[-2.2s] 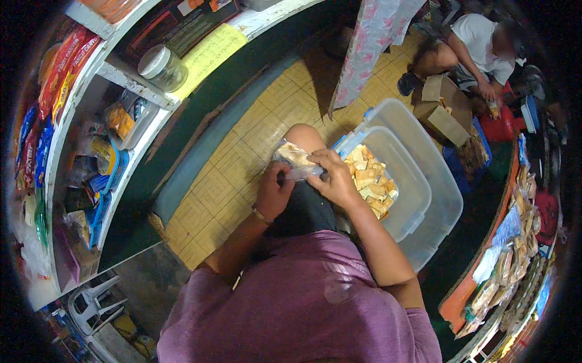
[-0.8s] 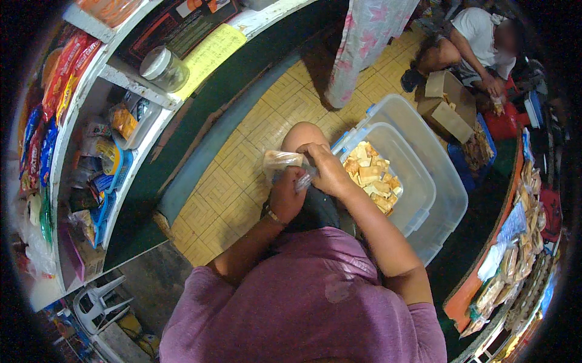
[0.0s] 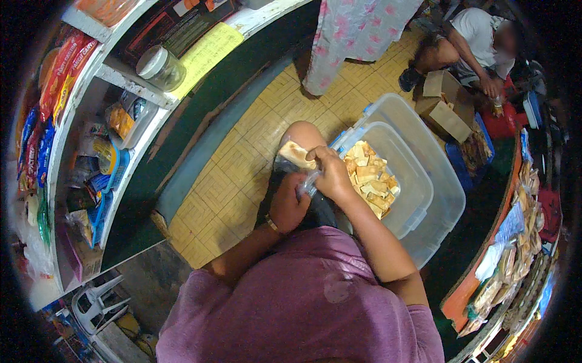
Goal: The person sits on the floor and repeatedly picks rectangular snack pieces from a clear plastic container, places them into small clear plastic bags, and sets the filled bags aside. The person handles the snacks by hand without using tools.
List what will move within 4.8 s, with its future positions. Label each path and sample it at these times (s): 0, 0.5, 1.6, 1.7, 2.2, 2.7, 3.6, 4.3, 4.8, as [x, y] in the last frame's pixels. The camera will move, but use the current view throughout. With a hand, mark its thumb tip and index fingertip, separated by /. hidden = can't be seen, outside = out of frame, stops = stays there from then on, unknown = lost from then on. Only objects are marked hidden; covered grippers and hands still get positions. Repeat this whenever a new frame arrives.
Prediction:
golden rectangular snack piece: hidden hidden hidden hidden hidden hidden hidden [355, 191] [334, 192]
left hand: [304, 194]/[302, 176] [263, 161]/[267, 165] [302, 189]/[300, 204] [302, 190]/[301, 204] [270, 151]/[266, 150] [266, 147]/[262, 146] [258, 149]/[250, 137] [316, 199]/[315, 184] [311, 194]/[317, 176]
right hand: [315, 172]/[313, 161] [305, 171]/[315, 156] [300, 166]/[306, 152] [301, 166]/[306, 152] [307, 174]/[307, 150] [405, 169]/[407, 164] [381, 203]/[382, 196] [368, 209]/[373, 188] [343, 209]/[349, 187]

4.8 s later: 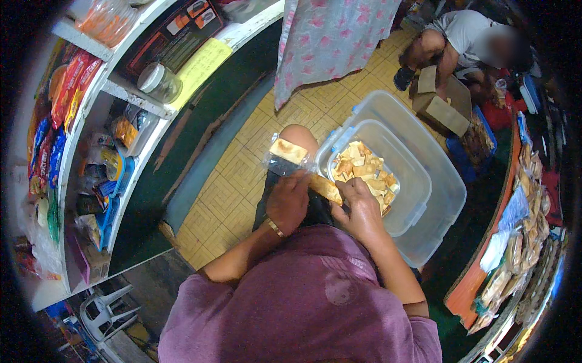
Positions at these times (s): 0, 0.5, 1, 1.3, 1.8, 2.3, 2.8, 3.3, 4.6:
small clear plastic bag of snacks: [289, 159] [293, 159] [292, 157] [294, 159] [292, 158] [291, 157] [289, 157] [299, 156] [301, 149]
golden rectangular snack piece: [326, 189] [302, 167] [297, 155] [297, 157] [295, 154] [293, 152] [296, 148] [305, 147] [307, 143]
left hand: [304, 193]/[309, 175] [311, 202]/[322, 180] [307, 195]/[305, 166] [303, 192]/[306, 174] [306, 187]/[306, 174] [306, 197]/[311, 176] [304, 186]/[301, 169] [313, 178]/[298, 153] [333, 175]/[333, 157]
right hand: [335, 205]/[340, 183] [317, 192]/[326, 172] [313, 182]/[316, 161] [315, 186]/[315, 163] [317, 173]/[309, 159] [312, 178]/[308, 163] [307, 175]/[307, 165] [384, 168]/[386, 164] [374, 194]/[372, 193]

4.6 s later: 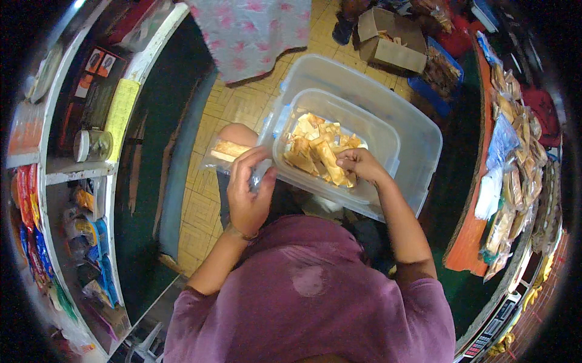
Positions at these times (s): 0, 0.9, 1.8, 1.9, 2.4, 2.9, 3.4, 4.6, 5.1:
small clear plastic bag of snacks: [229, 157] [226, 162] [235, 162] [235, 162] [233, 160] [230, 162] [232, 162] [236, 167] [239, 167]
golden rectangular snack piece: [333, 165] [315, 162] [298, 191] [297, 191] [276, 186] [235, 180] [230, 176] [224, 169] [225, 168]
left hand: [272, 171]/[264, 152] [299, 148]/[289, 119] [267, 195]/[262, 182] [264, 194]/[260, 180] [261, 200]/[261, 178] [262, 205]/[259, 180] [267, 205]/[260, 179] [262, 207]/[264, 187] [262, 223]/[248, 201]
right hand: [338, 165]/[336, 164] [330, 177]/[326, 160] [315, 203]/[315, 184] [314, 203]/[314, 185] [286, 200]/[288, 183] [267, 197]/[261, 190] [264, 179]/[258, 166] [293, 159]/[286, 147] [324, 147]/[317, 136]

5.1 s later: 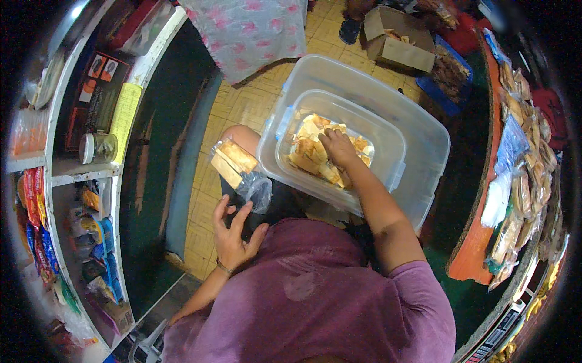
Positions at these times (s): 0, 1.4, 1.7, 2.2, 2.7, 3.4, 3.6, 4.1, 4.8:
wide golden-brown snack piece: hidden hidden hidden [349, 143] [349, 155] [334, 157] [331, 158] [333, 153] [333, 140]
left hand: [263, 226]/[249, 204] [265, 210]/[255, 190] [266, 208]/[258, 188] [294, 183]/[294, 167] [323, 156]/[326, 149] [336, 159]/[330, 144] [333, 158]/[328, 143] [330, 153]/[326, 127] [314, 141]/[305, 116]
right hand: [330, 148]/[323, 137] [324, 153]/[324, 152] [328, 159]/[327, 154] [352, 142]/[341, 135] [347, 165]/[342, 148] [336, 170]/[344, 146] [334, 172]/[341, 145] [334, 169]/[352, 132] [353, 163]/[363, 136]

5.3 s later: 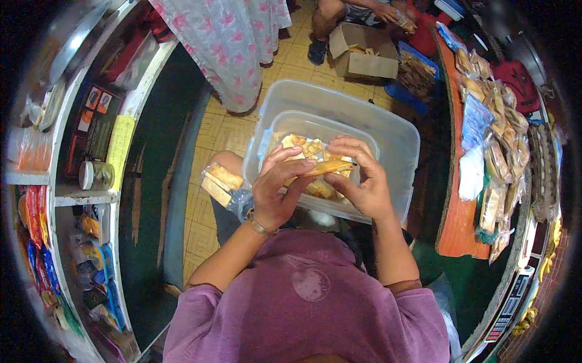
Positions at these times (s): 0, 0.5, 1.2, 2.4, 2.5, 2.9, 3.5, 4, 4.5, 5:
wide golden-brown snack piece: [326, 168] [330, 165] [316, 168] [305, 187] [303, 192] [278, 211] [267, 204] [241, 196] [228, 190] [224, 193]
left hand: [308, 177]/[307, 165] [319, 188]/[298, 135] [318, 184]/[313, 159] [229, 190]/[214, 160] [208, 191]/[200, 176] [248, 217]/[232, 197] [252, 215]/[244, 194] [257, 218]/[248, 198] [253, 220]/[242, 206] [251, 223]/[241, 213]
right hand: [329, 176]/[329, 153] [340, 178]/[334, 161] [328, 185]/[326, 162] [323, 189]/[319, 183] [318, 193]/[315, 187] [291, 212]/[291, 207] [275, 202]/[276, 201] [263, 202]/[262, 201] [253, 202]/[249, 194] [251, 206]/[250, 197]

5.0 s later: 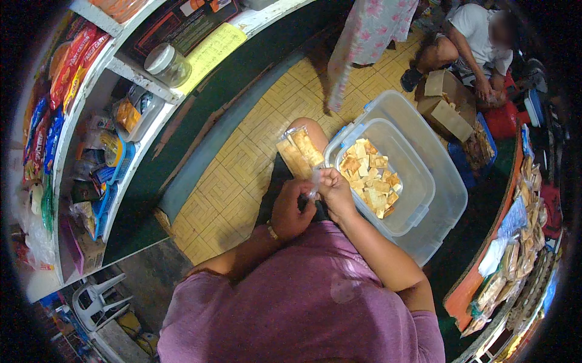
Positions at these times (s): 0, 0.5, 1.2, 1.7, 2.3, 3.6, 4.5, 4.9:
wide golden-brown snack piece: [297, 158] [296, 156] [296, 156] [297, 158] [287, 155] [280, 157] stops
left hand: [311, 200]/[309, 186] [310, 203]/[310, 192] [277, 144]/[265, 137] [286, 142]/[279, 138] [279, 138]/[271, 134] [263, 149]/[263, 145] stops
right hand: [313, 184]/[316, 175] [309, 173]/[315, 169] [322, 184]/[326, 179] [306, 177]/[325, 160] [306, 176]/[316, 158] [364, 182]/[366, 184] [373, 178]/[372, 176] [377, 186]/[376, 184]

